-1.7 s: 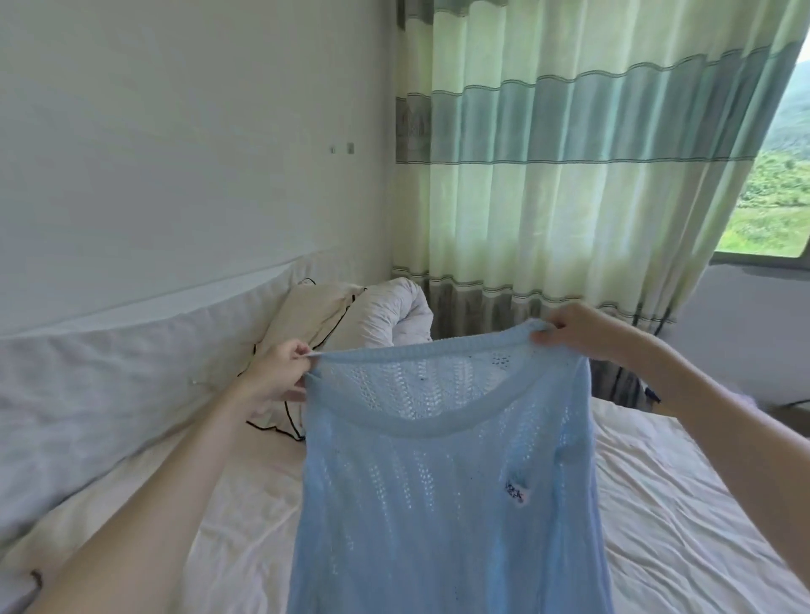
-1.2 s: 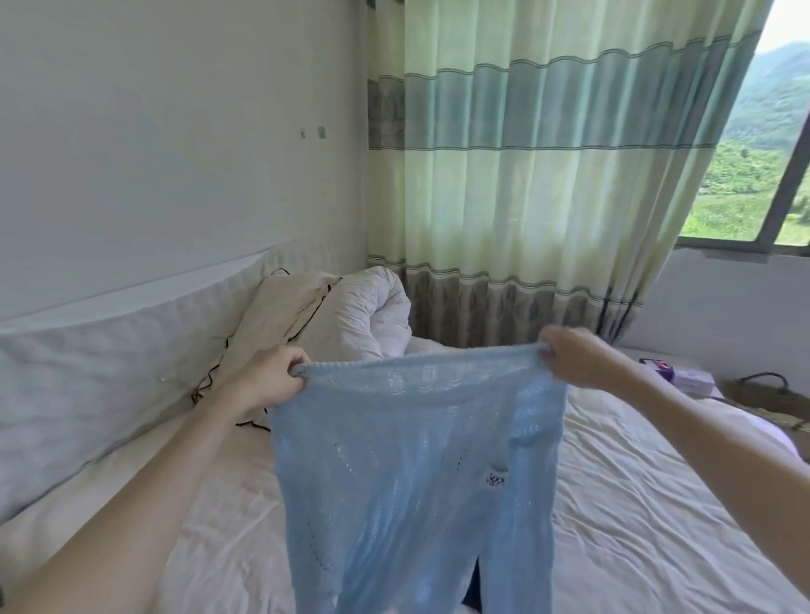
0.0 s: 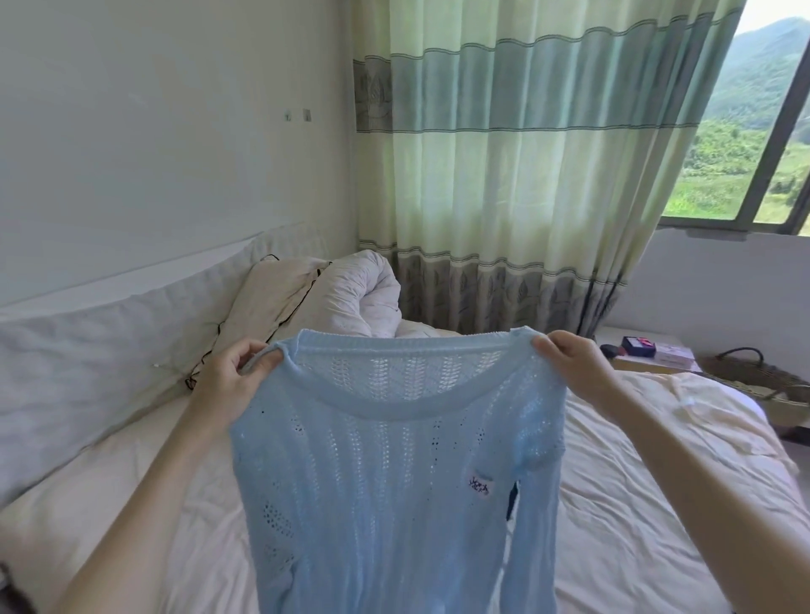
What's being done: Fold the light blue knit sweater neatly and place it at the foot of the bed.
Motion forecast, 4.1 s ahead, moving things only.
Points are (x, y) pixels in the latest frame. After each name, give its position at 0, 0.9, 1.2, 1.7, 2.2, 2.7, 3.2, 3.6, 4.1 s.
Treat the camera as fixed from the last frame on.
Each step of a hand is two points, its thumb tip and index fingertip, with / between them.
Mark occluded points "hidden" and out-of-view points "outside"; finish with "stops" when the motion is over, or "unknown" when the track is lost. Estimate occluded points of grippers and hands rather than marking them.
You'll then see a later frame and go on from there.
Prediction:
light blue knit sweater: (399, 500) outside outside (321, 578) (342, 591) outside outside outside outside
left hand: (280, 350)/(279, 360) (77, 460)/(49, 474) (103, 456)/(80, 465) (245, 459)/(236, 463) (294, 471)/(289, 461) outside outside outside outside
right hand: (531, 340)/(539, 360) (560, 395)/(568, 395) (482, 406)/(497, 407) (397, 431)/(402, 437) (410, 455)/(416, 455) outside outside outside outside

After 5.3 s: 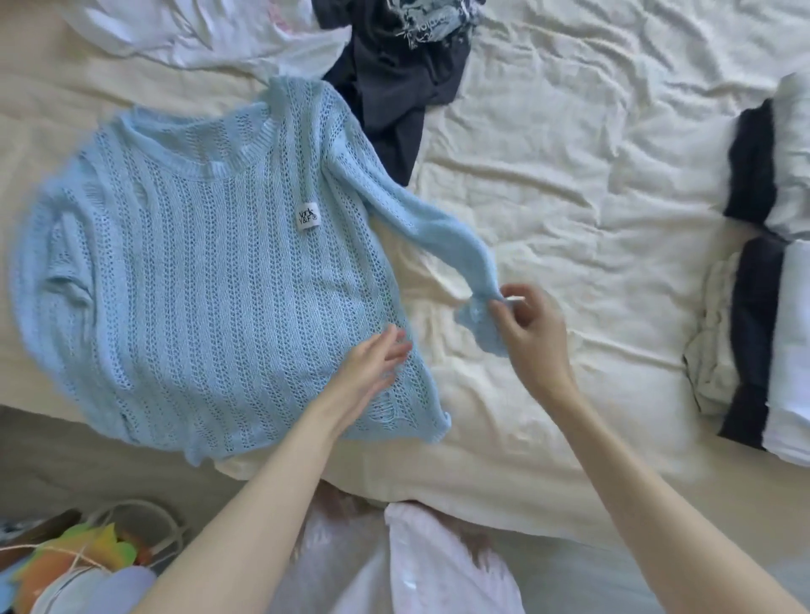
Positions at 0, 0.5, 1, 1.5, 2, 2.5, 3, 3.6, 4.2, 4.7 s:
light blue knit sweater: (228, 285) (214, 285) (219, 287) (222, 262) (222, 250) (229, 241) (240, 242) (227, 258) (226, 283) (217, 282)
left hand: (396, 327)/(411, 332) (252, 352)/(254, 356) (280, 231)/(268, 209) (234, 189)/(231, 185) (290, 103)/(281, 103) (308, 112)/(306, 102) (343, 115)/(338, 115) (267, 311)/(257, 288) (182, 356)/(187, 348) (176, 340)/(133, 320)
right hand: (493, 303)/(491, 297) (419, 343)/(407, 344) (358, 239)/(349, 246) (339, 209)/(326, 226) (358, 213)/(361, 207) (378, 201)/(374, 199) (370, 210)/(366, 212) (325, 320)/(320, 329) (296, 372)/(291, 370) (235, 349)/(231, 360)

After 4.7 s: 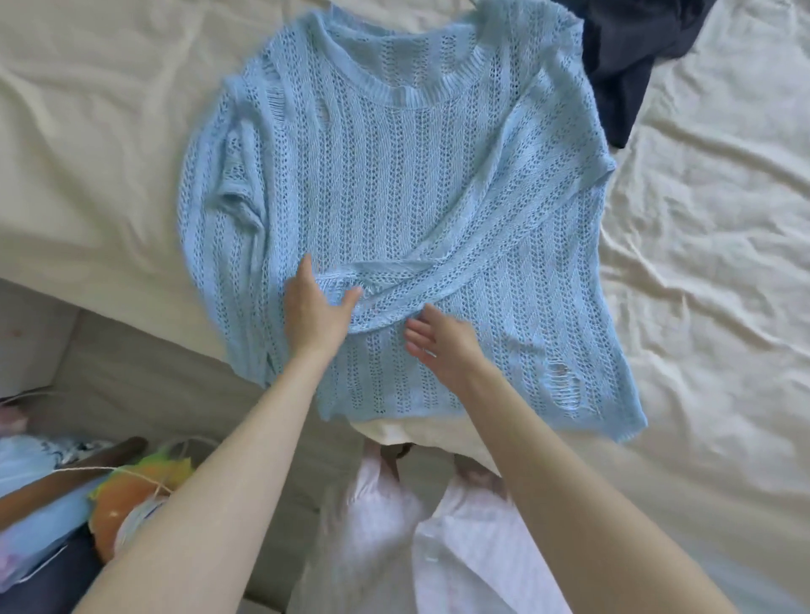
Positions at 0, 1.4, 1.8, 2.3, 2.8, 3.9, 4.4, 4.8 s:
light blue knit sweater: (411, 228) (418, 238) (401, 222) (440, 226) (455, 216) (434, 226) (439, 218) (424, 208)
left hand: (356, 287)/(308, 256) (177, 301)/(175, 313) (237, 193)/(232, 175) (399, 283)/(370, 252) (511, 288)/(509, 285) (467, 362)/(458, 352) (317, 271)/(326, 265) (303, 204)/(283, 175)
right hand: (420, 306)/(411, 318) (346, 308)/(353, 272) (411, 303)/(406, 294) (488, 325)/(489, 283) (614, 245)/(578, 260) (606, 394)/(619, 374) (466, 210)/(467, 201) (329, 77)/(341, 86)

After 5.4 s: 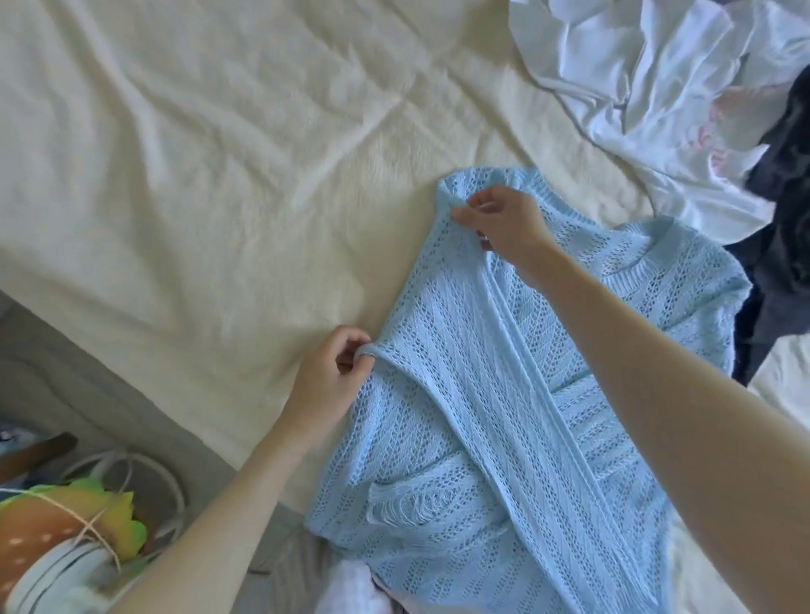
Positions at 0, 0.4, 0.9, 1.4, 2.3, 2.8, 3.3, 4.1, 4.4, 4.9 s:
light blue knit sweater: (532, 392) (525, 395) (535, 405) (525, 420) (581, 523) (542, 467) (525, 454) outside outside outside
left hand: (371, 355)/(376, 348) (374, 323)/(372, 330) (362, 407)/(348, 420) (339, 501)/(305, 480) (501, 566)/(522, 529) (353, 518)/(325, 481) (333, 583)/(325, 560) outside outside outside
right hand: (451, 215)/(464, 211) (424, 180)/(433, 166) (440, 452)/(448, 409) (544, 571)/(557, 523) outside outside/(618, 594) outside outside outside outside

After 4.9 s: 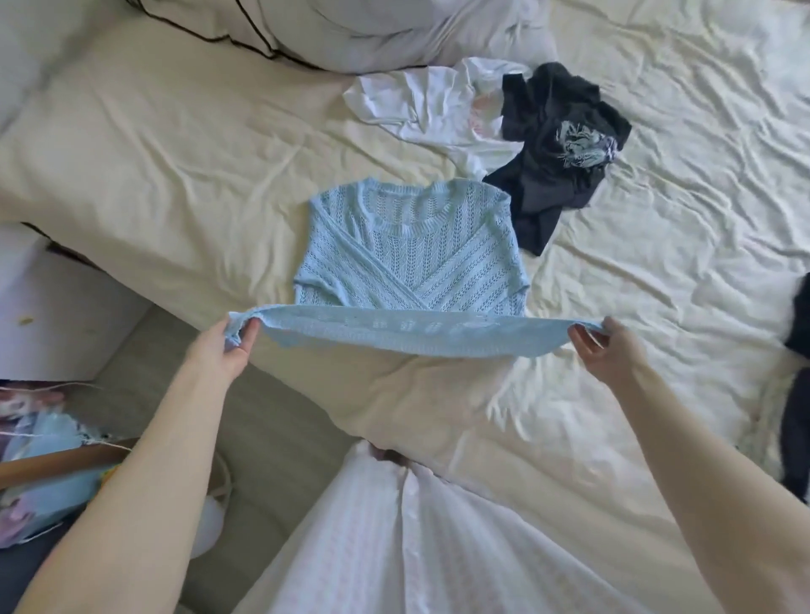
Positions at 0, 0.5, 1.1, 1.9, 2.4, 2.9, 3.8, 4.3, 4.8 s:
light blue knit sweater: (411, 285) (408, 229) (406, 233) (406, 233) (406, 233) (406, 233) (407, 238) (453, 220) (470, 235)
left hand: (246, 318)/(229, 318) (276, 182)/(280, 179) (341, 201)/(352, 199) (372, 247)/(374, 229) (395, 287)/(392, 266) (306, 287)/(296, 268) (303, 293)/(307, 301) (437, 210)/(431, 209) (432, 284)/(442, 249)
right hand: (598, 316)/(594, 321) (556, 190)/(553, 193) (478, 205)/(472, 213) (439, 258)/(443, 239) (428, 290)/(428, 274) (526, 287)/(542, 283) (407, 298)/(407, 273) (493, 244)/(472, 253) (506, 268)/(511, 264)

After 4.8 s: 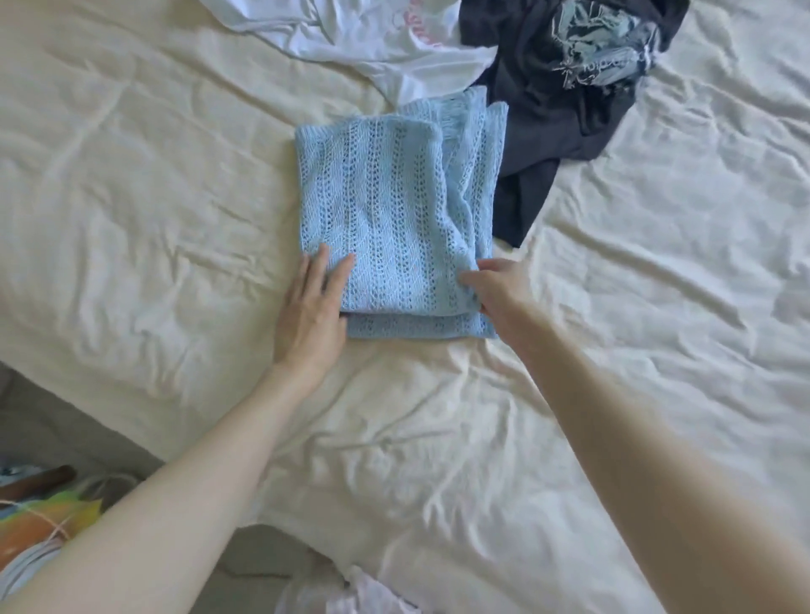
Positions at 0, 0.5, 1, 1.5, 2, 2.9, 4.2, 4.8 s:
light blue knit sweater: (399, 222) (406, 228) (408, 272) (410, 329) (413, 331) (399, 400) (405, 328) (412, 321)
left hand: (332, 312)/(344, 252) (358, 338)/(366, 279) (308, 372)/(353, 319) (362, 436)/(356, 370) (367, 443)/(355, 381) (305, 462)/(305, 470) (341, 312)/(331, 282) (403, 319)/(407, 277)
right hand: (457, 277)/(464, 270) (480, 290)/(493, 297) (475, 358)/(487, 360) (478, 300)/(509, 298) (490, 253)/(498, 246) (485, 496)/(489, 494) (463, 312)/(473, 279) (445, 323)/(449, 287)

